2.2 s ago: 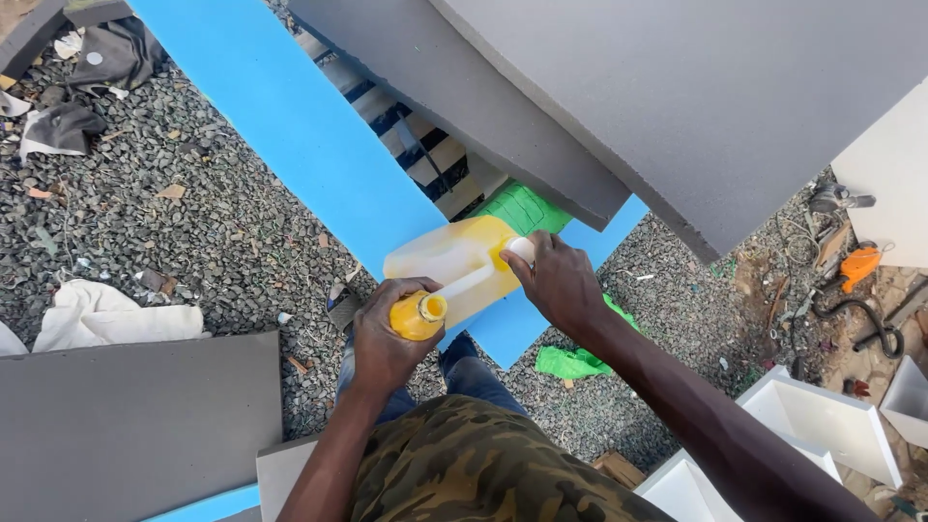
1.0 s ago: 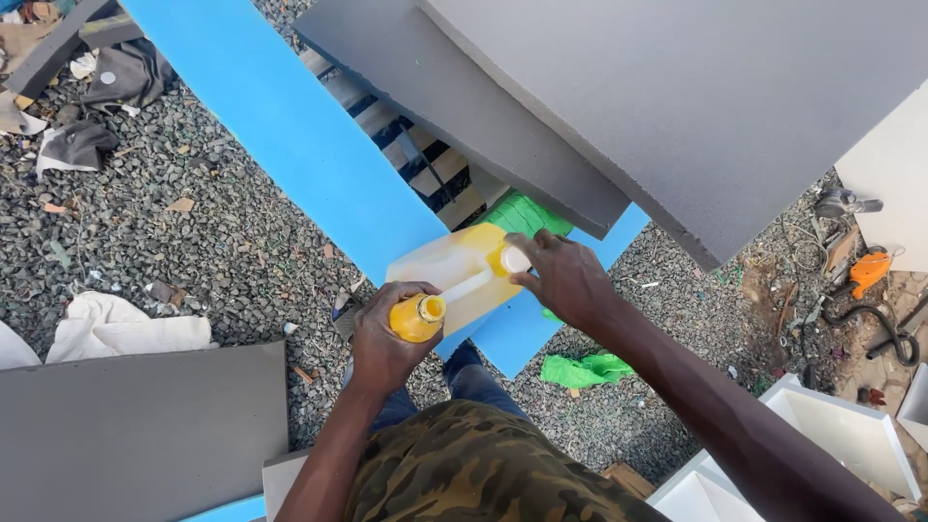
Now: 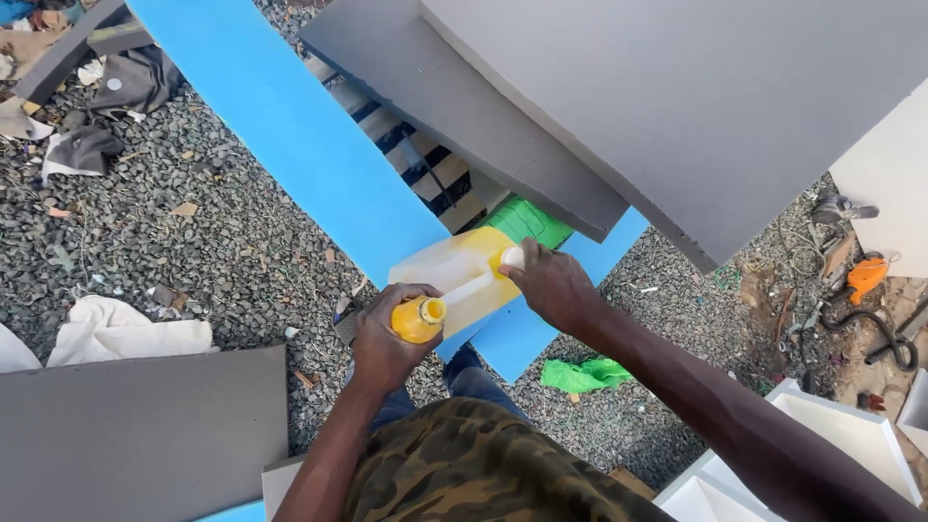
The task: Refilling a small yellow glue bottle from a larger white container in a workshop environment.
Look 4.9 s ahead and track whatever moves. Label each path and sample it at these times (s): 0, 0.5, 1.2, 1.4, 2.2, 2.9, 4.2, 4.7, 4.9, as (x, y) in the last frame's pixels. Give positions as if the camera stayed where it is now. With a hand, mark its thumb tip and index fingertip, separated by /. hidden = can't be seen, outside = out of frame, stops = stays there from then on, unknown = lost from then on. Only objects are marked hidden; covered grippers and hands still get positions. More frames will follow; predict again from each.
small yellow glue bottle: (416, 319) (421, 316) (418, 315) (418, 309) (419, 305) (400, 329) hidden hidden hidden
large white plastic glue jug: (455, 276) (456, 274) (455, 275) (454, 270) (459, 270) (497, 308) (570, 437) stops
white jug cap: (513, 258) (515, 257) (507, 257) (506, 252) (514, 244) (574, 336) (571, 477) stops
green woven sack scrap: (584, 374) (584, 374) (584, 374) (584, 374) (584, 374) (584, 374) (584, 374) (592, 341) (620, 340)
right hand: (502, 278)/(527, 252) (497, 268)/(526, 249) (497, 265)/(513, 248) (497, 252)/(512, 241) (501, 239)/(523, 252) (481, 392)/(501, 374) (574, 441)/(584, 450) (613, 371)/(616, 374) (612, 367)/(614, 370)

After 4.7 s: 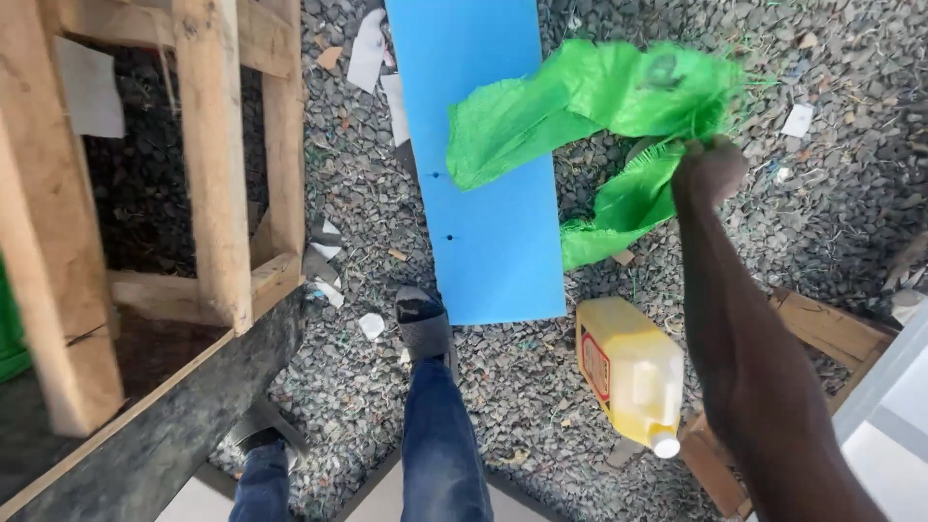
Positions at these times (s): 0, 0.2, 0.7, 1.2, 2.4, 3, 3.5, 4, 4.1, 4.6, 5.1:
right hand: (685, 146)/(693, 147) (626, 219)/(637, 219) unknown

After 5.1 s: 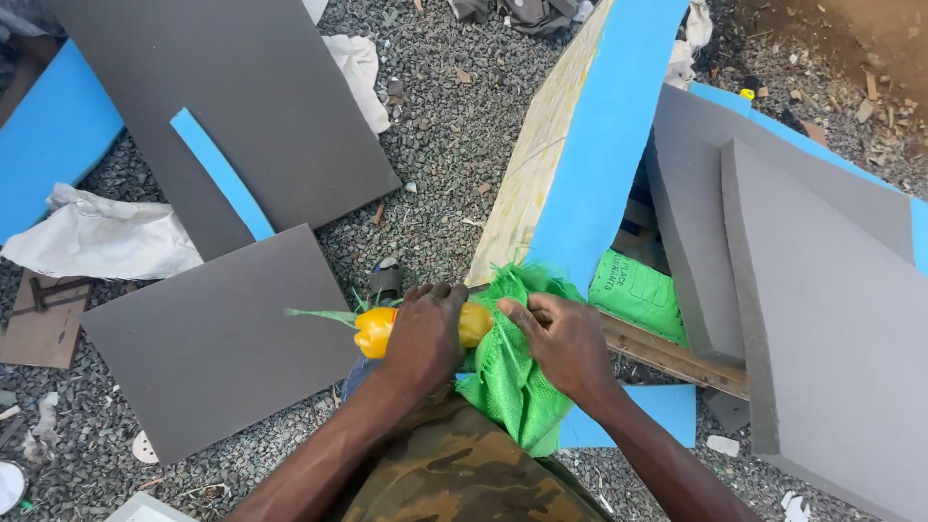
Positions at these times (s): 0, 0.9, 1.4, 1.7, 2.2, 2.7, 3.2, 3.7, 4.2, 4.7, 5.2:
small yellow glue bottle: (420, 329) (431, 329) (431, 315) (456, 349) (458, 342) (454, 347) (475, 327) (471, 320) (478, 327) (455, 351) (428, 332)
green woven sack scrap: (522, 362) (509, 365) (507, 357) (530, 374) (525, 365) (507, 352) (490, 312) (480, 294) (489, 336) (483, 342) (469, 307)
left hand: (451, 332)/(465, 299) (493, 332)/(489, 293) (476, 322)/(482, 290) (479, 384)/(491, 367) (479, 380)/(486, 361) (471, 378)/(470, 359) (495, 332)/(499, 328) (473, 327)/(466, 321) (462, 349)/(463, 337) (467, 377)/(468, 354) (453, 332)/(459, 299)
right hand: (505, 302)/(522, 314) (511, 292)/(530, 277) (527, 284)/(521, 288) (549, 297)/(547, 280) (541, 296)/(536, 281) (528, 295)/(529, 272) (528, 291)/(523, 279) (513, 285)/(521, 264) (514, 292)/(519, 270) (506, 304)/(504, 274) (488, 288)/(505, 277)

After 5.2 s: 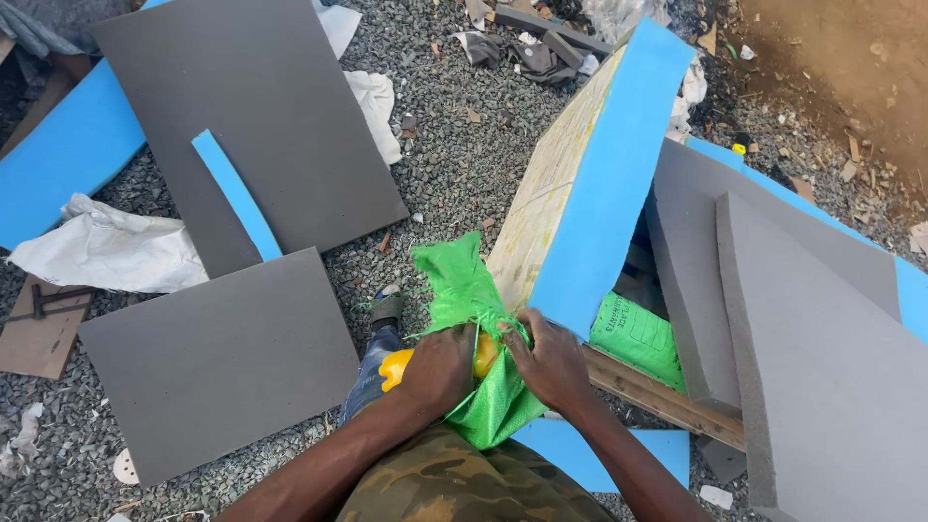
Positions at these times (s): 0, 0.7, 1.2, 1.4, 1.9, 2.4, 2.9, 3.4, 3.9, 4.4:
small yellow glue bottle: (438, 362) (432, 345) (455, 341) (452, 361) (468, 363) (477, 359) (468, 348) (453, 329) (478, 336) (482, 340)
green woven sack scrap: (481, 341) (567, 306) (499, 286) (467, 292) (512, 383) (514, 393) (515, 330) (624, 318) (530, 354) (517, 307)
left hand: (463, 364)/(470, 331) (441, 368)/(428, 320) (460, 369)/(453, 321) (467, 391)/(465, 346) (471, 394)/(467, 359) (474, 397)/(488, 324) (480, 360)/(484, 316) (456, 361)/(442, 306) (483, 378)/(484, 326) (487, 382)/(482, 326)
right hand: (502, 323)/(517, 313) (636, 302)/(647, 313) (537, 333)/(528, 329) (512, 339)/(521, 361) (507, 341)/(531, 359) (517, 333)/(540, 363) (551, 302)/(561, 337) (688, 277)/(680, 326) (545, 313)/(544, 307) (519, 343)/(554, 329)

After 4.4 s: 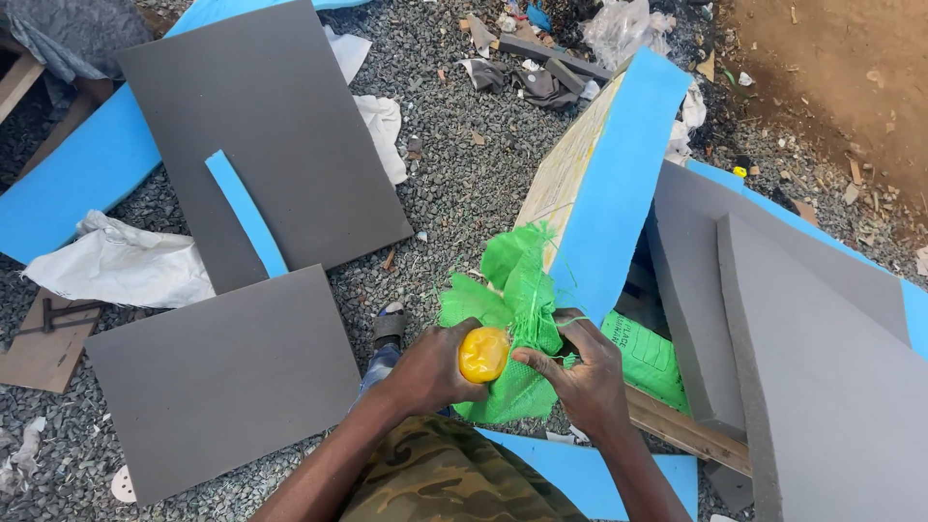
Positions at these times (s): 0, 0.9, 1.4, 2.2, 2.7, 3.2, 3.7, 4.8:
small yellow glue bottle: (481, 355) (480, 355) (460, 363) (469, 373) (437, 336) (452, 366) (448, 376) (432, 353)
green woven sack scrap: (516, 322) (566, 315) (524, 302) (519, 372) (565, 311) (478, 337) (492, 390) (457, 373)
small black bottle cap: hidden (516, 345) (496, 356) (509, 366) (462, 324) (489, 369) (489, 381) (463, 359)
left hand: (486, 397)/(482, 341) (470, 395)/(481, 326) (458, 406)/(477, 329) (470, 418)/(481, 360) (455, 370)/(454, 317) (453, 404)/(456, 348) (459, 393)/(445, 372) (459, 367)/(444, 326)
right hand: (517, 358)/(553, 344) (624, 306)/(671, 295) (532, 347)/(538, 342) (528, 350)/(550, 321) (613, 310)/(613, 292) (496, 362)/(491, 336) (500, 362)/(502, 324) (480, 357)/(473, 342)

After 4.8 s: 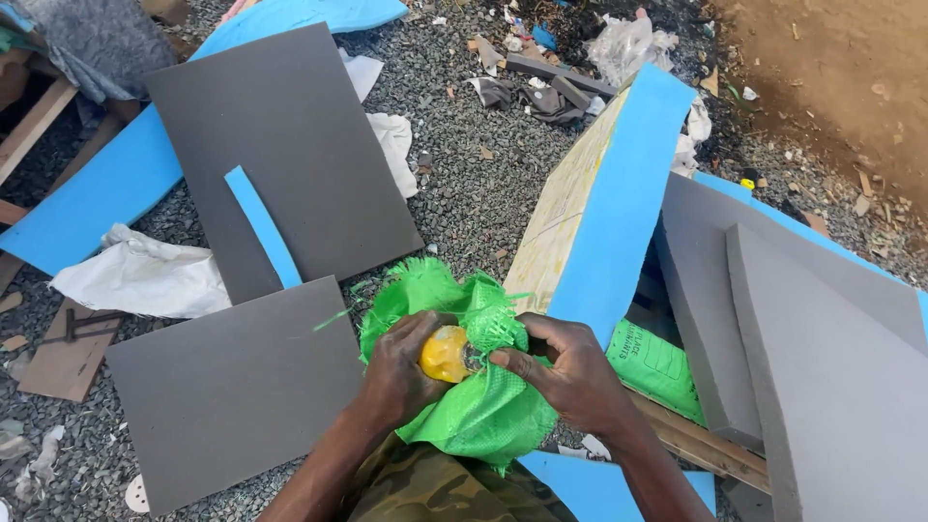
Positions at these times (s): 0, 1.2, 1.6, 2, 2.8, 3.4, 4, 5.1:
small yellow glue bottle: (445, 354) (442, 349) (457, 350) (412, 319) (460, 346) (434, 351) (443, 349) (410, 344)
green woven sack scrap: (471, 370) (472, 366) (495, 383) (547, 346) (495, 362) (486, 380) (504, 303) (478, 382)
small black bottle cap: (476, 358) hidden hidden hidden (504, 357) (491, 375) hidden hidden
left hand: (472, 368)/(456, 328) (450, 366)/(435, 314) (464, 365)/(458, 323) (425, 347)/(402, 288) (457, 366)/(461, 345) (439, 369)/(447, 353) (453, 380)/(458, 327) (447, 343)/(447, 327)
right hand: (493, 353)/(486, 341) (484, 341)/(496, 308) (505, 349)/(523, 340) (627, 319)/(650, 352) (518, 327)/(501, 306) (516, 368)/(531, 330) (508, 356)/(523, 363) (503, 333)/(510, 364)

